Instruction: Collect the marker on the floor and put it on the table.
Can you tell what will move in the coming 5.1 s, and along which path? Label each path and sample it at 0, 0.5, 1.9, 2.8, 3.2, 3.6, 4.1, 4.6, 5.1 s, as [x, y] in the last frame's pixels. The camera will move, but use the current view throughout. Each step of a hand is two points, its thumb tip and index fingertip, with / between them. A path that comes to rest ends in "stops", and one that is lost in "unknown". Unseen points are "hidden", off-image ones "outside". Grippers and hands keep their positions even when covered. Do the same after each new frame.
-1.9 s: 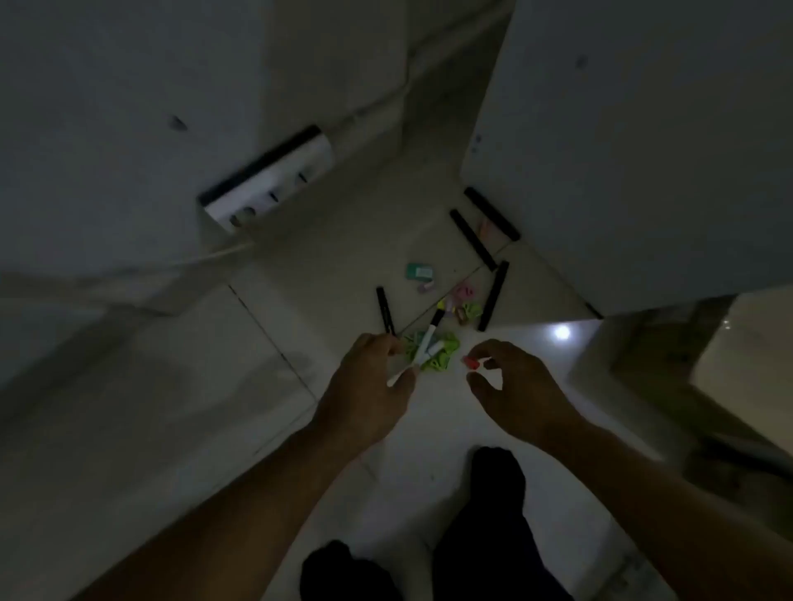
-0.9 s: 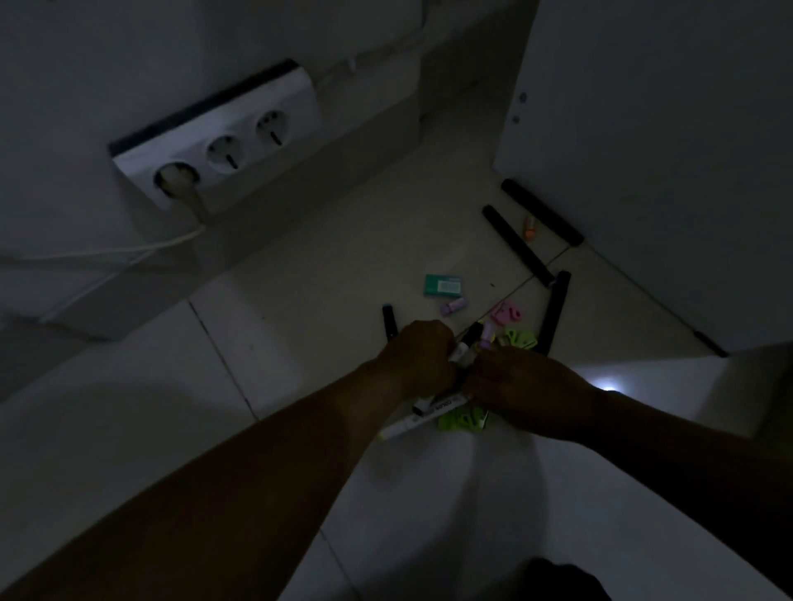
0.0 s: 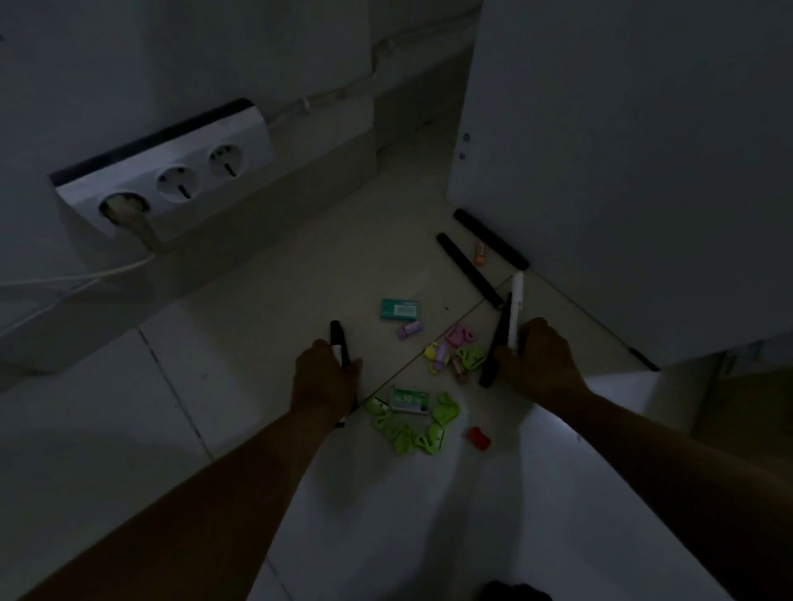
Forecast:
white marker with black cap: [338, 359] [408, 290] hidden [435, 141] hidden hidden hidden hidden hidden
white marker with yellow tip: [515, 316] [522, 268] [527, 252] [555, 139] hidden hidden hidden hidden hidden
black marker with blue tip: [341, 347] [409, 274] [465, 249] [375, 126] hidden hidden hidden hidden hidden
black marker with red tip: [470, 270] [470, 270] [473, 254] [431, 202] hidden hidden hidden hidden hidden
black marker: [497, 341] [510, 290] [522, 296] [547, 266] hidden hidden hidden hidden hidden
black marker: [491, 239] [491, 239] [505, 266] [488, 215] hidden hidden hidden hidden hidden
left hand: [357, 353]/[333, 348] [411, 293]/[416, 295] [472, 264]/[449, 259] [455, 227]/[459, 213] unknown
right hand: [493, 348]/[517, 340] [510, 303]/[528, 298] [507, 291]/[504, 294] [499, 272]/[475, 269] unknown

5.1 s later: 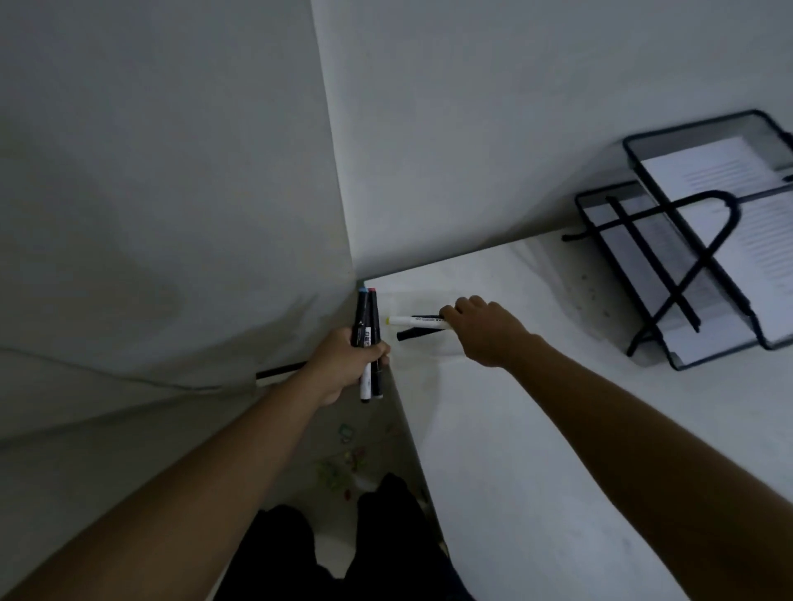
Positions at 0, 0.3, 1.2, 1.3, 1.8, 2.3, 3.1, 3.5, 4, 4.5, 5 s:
white marker with black cap: [365, 364] [373, 355] [372, 358] [373, 362] [377, 353] hidden hidden hidden hidden hidden [427, 338]
white marker with yellow tip: [420, 322] [421, 327] [424, 305] [423, 313] [427, 333] [427, 333] [427, 333] [427, 333] [427, 337] [427, 340] [427, 345]
black marker with blue tip: [359, 320] [365, 314] [366, 317] [367, 319] [369, 312] [446, 286] [436, 314] [429, 319] [424, 330] [430, 334] [423, 330]
black marker with red tip: [375, 340] [380, 332] [381, 337] [382, 339] [385, 330] [445, 280] [439, 307] [429, 313] [424, 325] [428, 323] [421, 322]
black marker: [428, 318] [432, 330] [439, 334] stops
black marker: [420, 332] [422, 342] [433, 350] stops
left hand: [383, 346]/[384, 343] [388, 337]/[385, 333] [386, 342]/[388, 340] [386, 345]/[389, 344] [393, 332]/[388, 330] [426, 296]/[430, 293] [422, 329]/[418, 312] [422, 333]/[415, 318] [407, 340]/[395, 341] [412, 335]/[399, 344] [412, 347]/[404, 337]
right hand: [460, 330]/[444, 310] [446, 341]/[432, 321] [451, 317]/[444, 304] [453, 320]/[442, 302] [450, 327]/[433, 314] [472, 327]/[473, 306] [454, 339]/[439, 314] [449, 340]/[438, 313] [442, 341]/[439, 326] [453, 335]/[442, 321] [450, 344]/[441, 314]

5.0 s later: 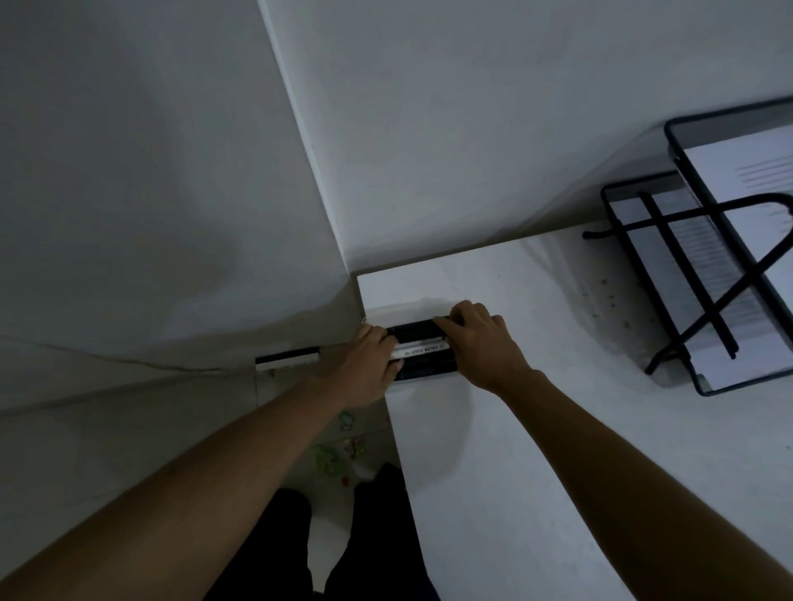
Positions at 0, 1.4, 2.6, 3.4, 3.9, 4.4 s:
black marker: [423, 361] hidden [410, 339] [412, 340] [433, 335] [418, 339]
left hand: [402, 355]/[396, 342] [393, 365]/[390, 363] [383, 354]/[384, 335] [401, 379]/[387, 367] [368, 378]/[369, 364] [327, 410]/[328, 399]
right hand: [446, 352]/[438, 317] [428, 362]/[438, 350] [442, 325]/[429, 305] [432, 340]/[442, 345] [445, 339]/[460, 334] [437, 331]/[435, 322]

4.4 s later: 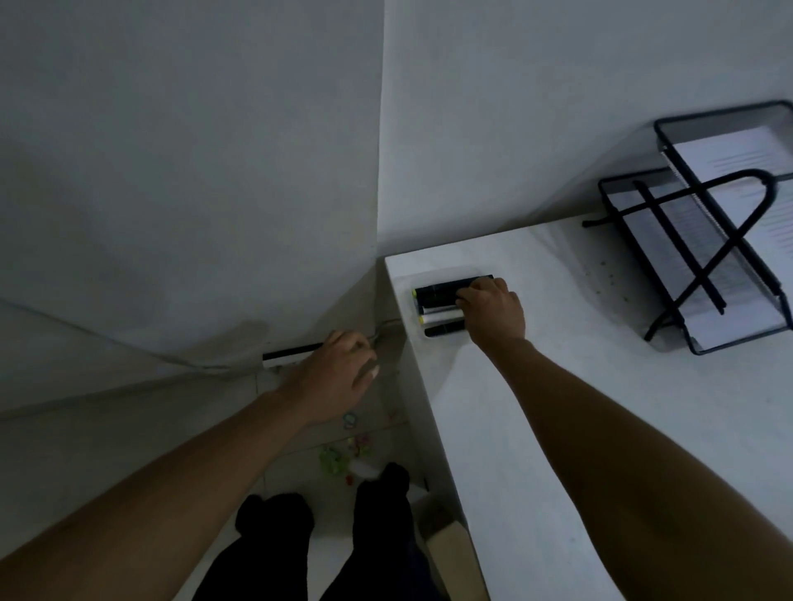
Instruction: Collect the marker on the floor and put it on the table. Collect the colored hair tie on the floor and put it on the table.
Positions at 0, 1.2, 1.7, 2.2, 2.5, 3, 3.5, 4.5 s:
left hand: [376, 364]/[373, 358] [360, 358]/[355, 353] [350, 363]/[349, 358] [284, 416]/[288, 404] [261, 437]/[269, 423] [291, 464]/[295, 452] [309, 472]/[313, 453] [325, 467]/[320, 458]
right hand: [464, 301]/[461, 295] [437, 327]/[451, 293] [439, 334]/[458, 294] [345, 411]/[355, 387] [329, 454]/[339, 441] [329, 481]/[334, 472] [338, 487]/[348, 472] [348, 465]/[349, 457]

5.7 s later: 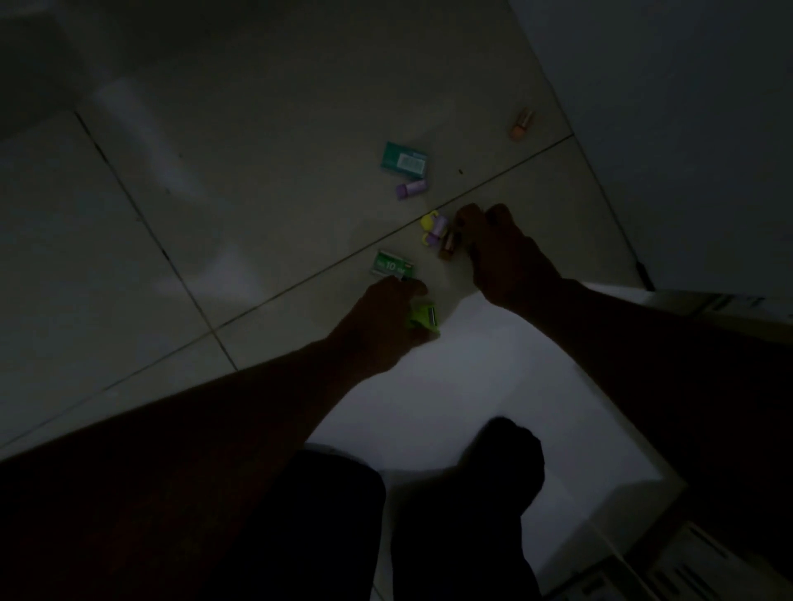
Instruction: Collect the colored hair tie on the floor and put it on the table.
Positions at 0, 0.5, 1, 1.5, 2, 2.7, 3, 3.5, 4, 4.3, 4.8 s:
bunch of green hair ties: [421, 316] [406, 311] [391, 305] [373, 292] [374, 240] [293, 134] hidden hidden hidden hidden hidden
yellow hair tie: [429, 223] [429, 223] [432, 224] [485, 168] [488, 159] [340, 199] hidden hidden hidden hidden hidden
light green hair tie: hidden [459, 192] [487, 170] [515, 148] [490, 158] [387, 198] hidden hidden hidden hidden hidden
left hand: [433, 333]/[422, 286] [413, 323]/[422, 288] [399, 313]/[399, 272] [384, 293]/[383, 266] [394, 238]/[393, 230] [306, 123]/[330, 123] unknown
right hand: [468, 250]/[460, 210] [455, 205]/[444, 195] [426, 228]/[431, 187] [492, 150]/[510, 144] [497, 156]/[501, 148] [338, 163]/[327, 177] unknown

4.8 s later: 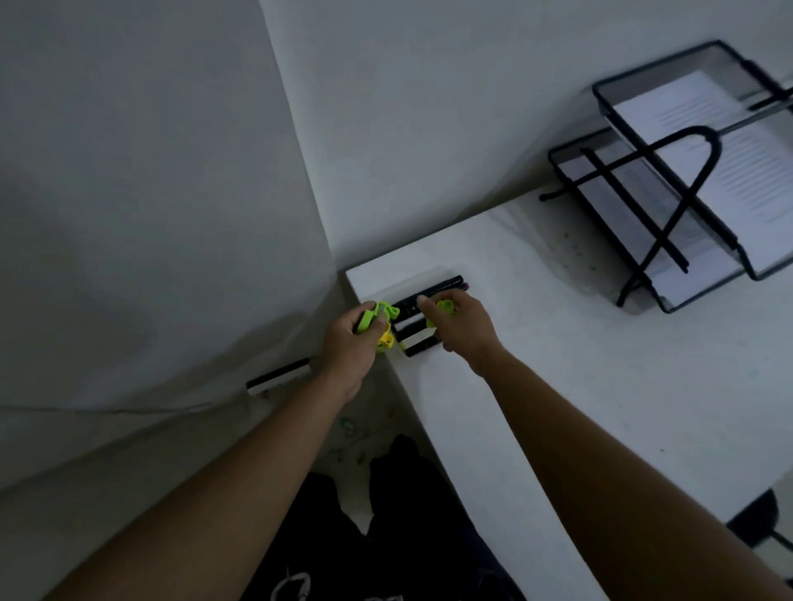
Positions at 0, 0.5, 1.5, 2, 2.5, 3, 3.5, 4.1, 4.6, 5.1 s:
bunch of green hair ties: [377, 317] [363, 317] [374, 313] [384, 310] [396, 309] [407, 308] [404, 304] [412, 301] stops
pink hair tie: hidden [420, 297] [409, 317] [408, 327] stops
yellow hair tie: [385, 338] [372, 336] [384, 335] [393, 334] [404, 335] [420, 338] [414, 344] stops
light green hair tie: [444, 307] [398, 308] [407, 298] [413, 298] [415, 298] [435, 315] [428, 337] stops
left hand: [384, 314]/[377, 303] [365, 311]/[359, 301] [380, 305]/[371, 296] [388, 306]/[380, 295] [406, 304]/[399, 294] [422, 310]/[422, 301] [407, 300]/[408, 298] [411, 300]/[401, 300] [387, 326]/[384, 317] [316, 388]/[315, 381]
right hand: [419, 295]/[429, 303] [417, 308]/[417, 278] [418, 313]/[409, 301] [426, 324]/[428, 320] [426, 303]/[424, 294] [445, 313]/[440, 302] [433, 331]/[429, 323] [442, 291]/[438, 289] [454, 293]/[447, 284] [375, 369]/[369, 365]

